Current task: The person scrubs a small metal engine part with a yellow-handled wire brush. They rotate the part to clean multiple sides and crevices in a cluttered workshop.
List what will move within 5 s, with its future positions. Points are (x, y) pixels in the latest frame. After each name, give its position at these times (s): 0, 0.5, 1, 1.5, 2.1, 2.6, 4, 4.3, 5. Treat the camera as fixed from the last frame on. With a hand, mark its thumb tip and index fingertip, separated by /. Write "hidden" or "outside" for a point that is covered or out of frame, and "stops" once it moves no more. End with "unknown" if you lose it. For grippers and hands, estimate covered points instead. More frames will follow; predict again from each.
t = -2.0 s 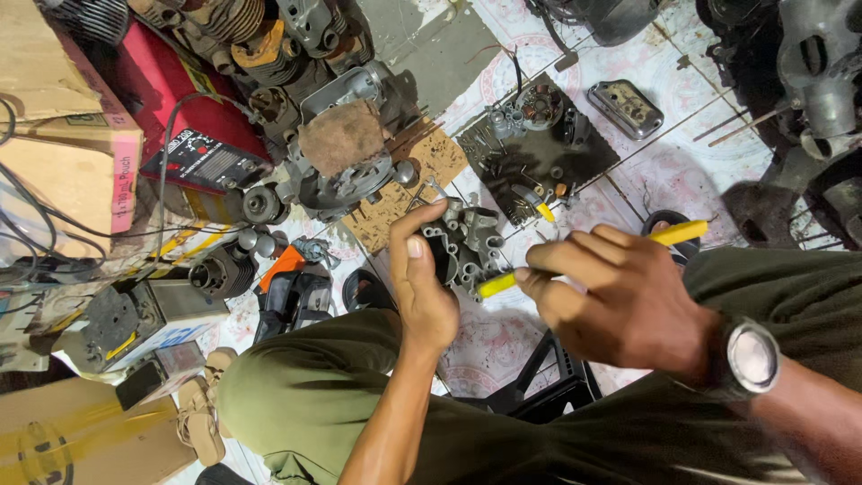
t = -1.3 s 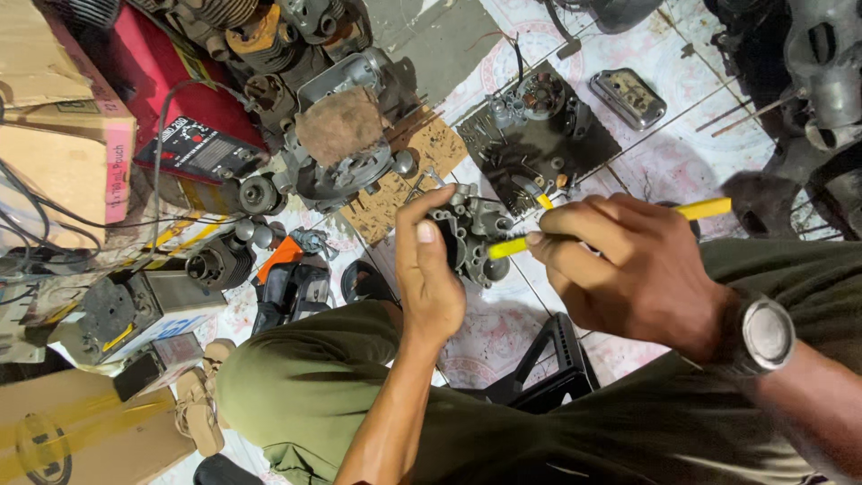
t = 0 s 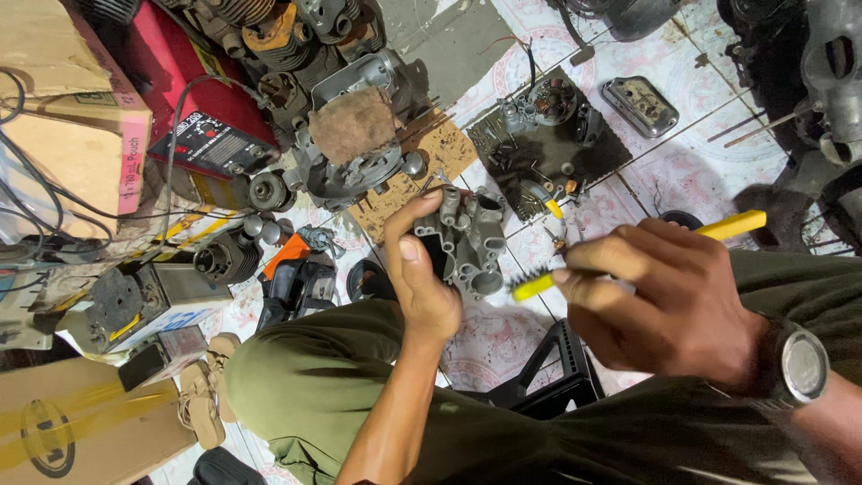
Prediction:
gray metal carburetor body: (463, 241) (468, 248) (475, 242) (483, 240) (495, 234) (483, 232) (479, 241) stops
yellow-handled wire brush: (638, 256) (636, 236) (593, 244) (601, 228) (597, 240) (607, 239) (595, 227) (591, 223) (616, 203)
left hand: (403, 247)/(432, 204) (419, 267)/(443, 220) (415, 221)/(452, 195) (430, 217)/(479, 197) (456, 210)/(473, 216) (462, 205)/(462, 201) (450, 199)/(465, 207) (447, 200)/(459, 213) (443, 197)/(430, 208)
right hand: (566, 290)/(566, 290) (579, 259)/(576, 259) (566, 264)/(572, 239) (558, 250)/(561, 228) (542, 267)/(536, 264) (546, 263)/(547, 266) (544, 243)/(536, 251) (530, 243)/(535, 249) (555, 231)/(553, 207)

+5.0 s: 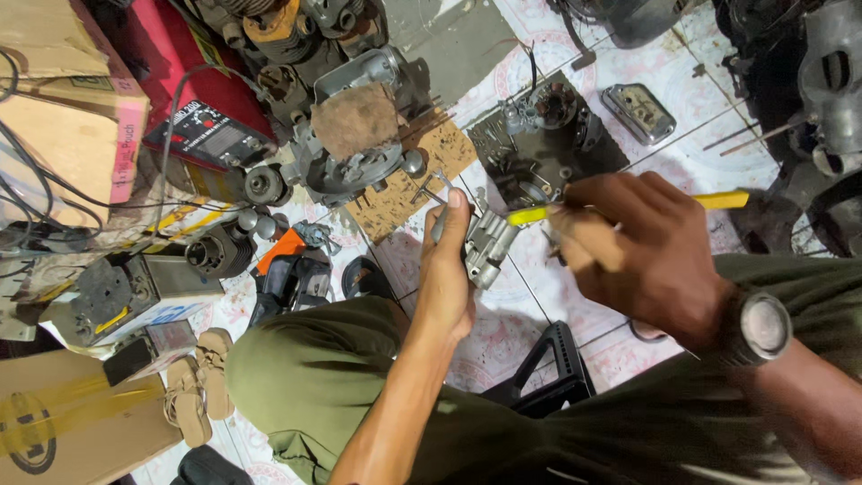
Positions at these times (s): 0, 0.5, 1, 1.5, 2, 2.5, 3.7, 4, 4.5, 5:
gray metal carburetor body: (483, 242) (479, 247) (474, 244) (467, 243) (464, 244) (441, 247) (454, 244) stops
yellow-handled wire brush: (628, 207) (594, 267) (592, 264) (591, 256) (597, 247) (599, 251) (613, 254) (603, 267) (634, 233) (607, 250)
left hand: (456, 196)/(437, 208) (448, 202)/(456, 220) (439, 206)/(454, 215) (435, 205)/(446, 216) (428, 211)/(442, 213) (430, 226)/(412, 210) (451, 233)/(429, 203) (458, 236)/(432, 204) (441, 237)/(428, 203) (437, 244)/(428, 202)
right hand: (566, 234)/(566, 210) (543, 281)/(533, 271) (535, 273)/(538, 276) (531, 255)/(550, 273) (540, 253)/(553, 264) (546, 252)/(555, 247) (556, 248)/(561, 256) (548, 266)/(542, 274) (571, 238)/(578, 216) (564, 259)/(563, 238)

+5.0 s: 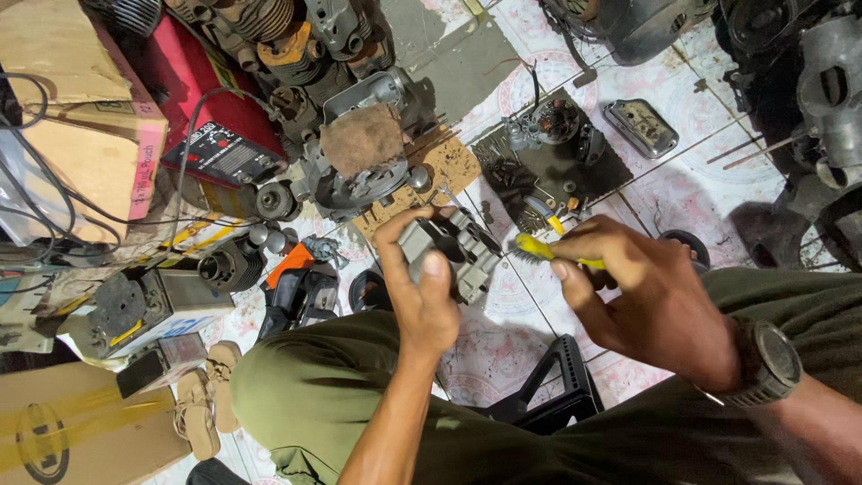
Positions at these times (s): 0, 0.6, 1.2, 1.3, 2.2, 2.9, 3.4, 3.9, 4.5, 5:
gray metal carburetor body: (453, 252) (453, 249) (455, 252) (461, 254) (477, 249) (480, 255) (480, 252) (452, 239) (487, 231) (517, 267)
yellow-handled wire brush: (599, 261) (619, 255) (624, 252) (604, 272) (606, 233) (595, 232) (587, 238) (583, 249) (595, 261) (603, 256)
left hand: (433, 257)/(426, 216) (442, 243)/(427, 211) (440, 235)/(433, 215) (436, 233)/(438, 217) (449, 220)/(462, 209) (467, 220)/(467, 214) (466, 219)/(466, 213) (439, 234)/(427, 202) (480, 264)/(429, 190) (563, 315)/(504, 231)
right hand: (559, 270)/(557, 250) (577, 262)/(579, 279) (571, 272)/(550, 243) (558, 268)/(550, 262) (554, 259)/(547, 248) (556, 261)/(534, 257) (560, 278)/(520, 266) (553, 257)/(552, 225) (576, 229)/(574, 224) (584, 240)/(575, 232)

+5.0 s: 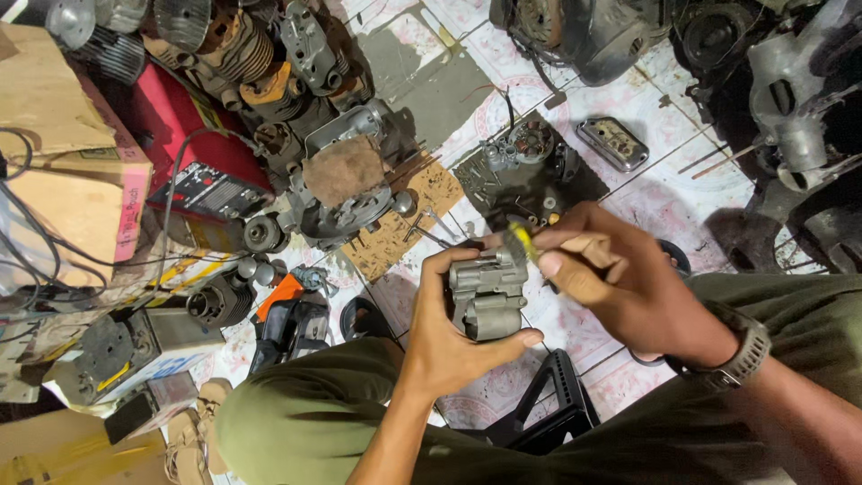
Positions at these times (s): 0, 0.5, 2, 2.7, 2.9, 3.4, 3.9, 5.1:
gray metal carburetor body: (488, 291) (466, 297) (458, 299) (455, 296) (462, 297) (462, 290) (462, 284) (463, 280)
yellow-handled wire brush: (566, 276) (572, 266) (573, 254) (579, 255) (569, 266) (574, 267) (573, 270) (576, 258)
left hand: (533, 336)/(473, 257) (507, 326)/(451, 264) (502, 325)/(443, 268) (498, 324)/(436, 266) (506, 319)/(440, 265) (507, 306)/(436, 265) (508, 297)/(433, 265) (511, 295)/(431, 258)
right hand: (546, 263)/(539, 254) (523, 284)/(525, 266) (527, 270)/(535, 270) (533, 277)/(526, 254) (524, 283)/(517, 270) (525, 278)/(516, 264) (528, 268)/(520, 260) (532, 264)/(525, 251)

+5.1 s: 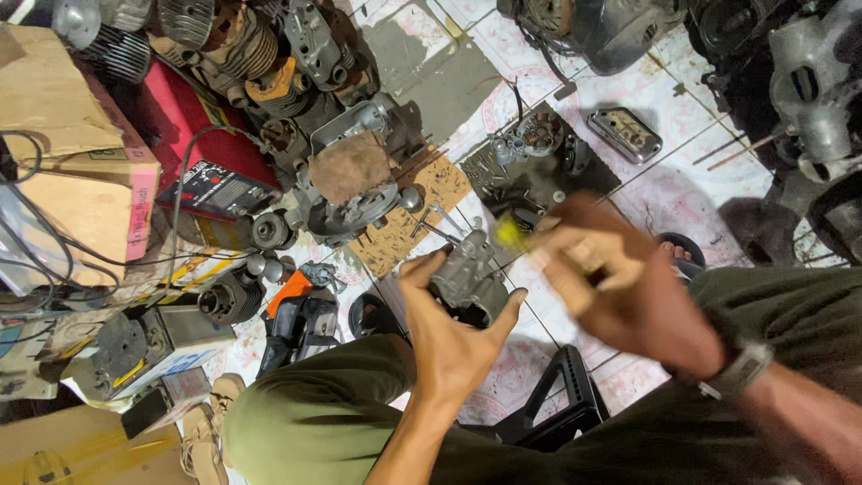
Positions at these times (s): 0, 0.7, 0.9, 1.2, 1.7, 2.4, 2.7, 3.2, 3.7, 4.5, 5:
gray metal carburetor body: (470, 280) (471, 291) (465, 291) (461, 283) (448, 268) (446, 262) (447, 263) (450, 264) (455, 265) stops
yellow-handled wire brush: (586, 259) (595, 244) (575, 260) (587, 248) (575, 278) (569, 291) (561, 290) (562, 286) (573, 289) (558, 296) (600, 259)
left hand: (519, 295)/(437, 258) (521, 318)/(449, 266) (514, 314)/(441, 263) (506, 300)/(439, 268) (479, 278)/(459, 254) (464, 291)/(438, 251) (479, 272)/(438, 246) (454, 300)/(447, 252) (463, 294)/(445, 248) (481, 280)/(456, 251) (462, 299)/(452, 244)
right hand: (540, 265)/(534, 251) (555, 247)/(542, 233) (546, 266)/(527, 269) (541, 273)/(537, 251) (548, 280)/(530, 264) (534, 280)/(546, 296) (531, 280)/(535, 297) (537, 282)/(535, 294) (547, 284)/(539, 287) (536, 279)/(534, 294) (572, 266)/(566, 257)

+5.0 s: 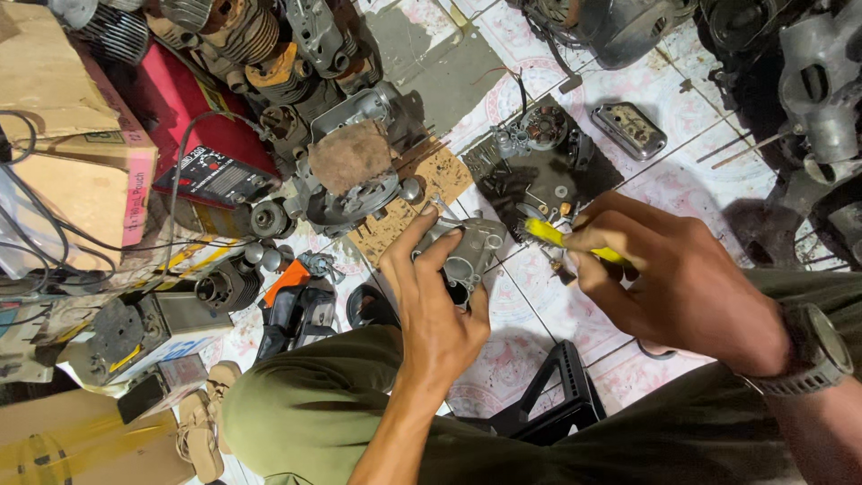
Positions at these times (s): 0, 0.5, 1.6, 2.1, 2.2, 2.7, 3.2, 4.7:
gray metal carburetor body: (461, 256) (458, 257) (440, 254) (451, 254) (450, 254) (461, 269) (462, 274) (466, 281)
yellow-handled wire brush: (606, 253) (565, 285) (591, 262) (588, 253) (588, 254) (594, 251) (600, 242) (577, 250)
left hand: (463, 292)/(455, 234) (467, 283)/(457, 243) (450, 283)/(434, 237) (457, 276)/(444, 248) (458, 276)/(443, 248) (504, 290)/(464, 261) (510, 288)/(468, 268) (517, 302)/(475, 254)
right hand: (577, 260)/(571, 251) (544, 281)/(539, 281) (560, 272)/(550, 254) (555, 266)/(552, 240) (553, 272)/(535, 240) (547, 275)/(536, 272) (565, 273)/(542, 278) (544, 279)/(533, 282)

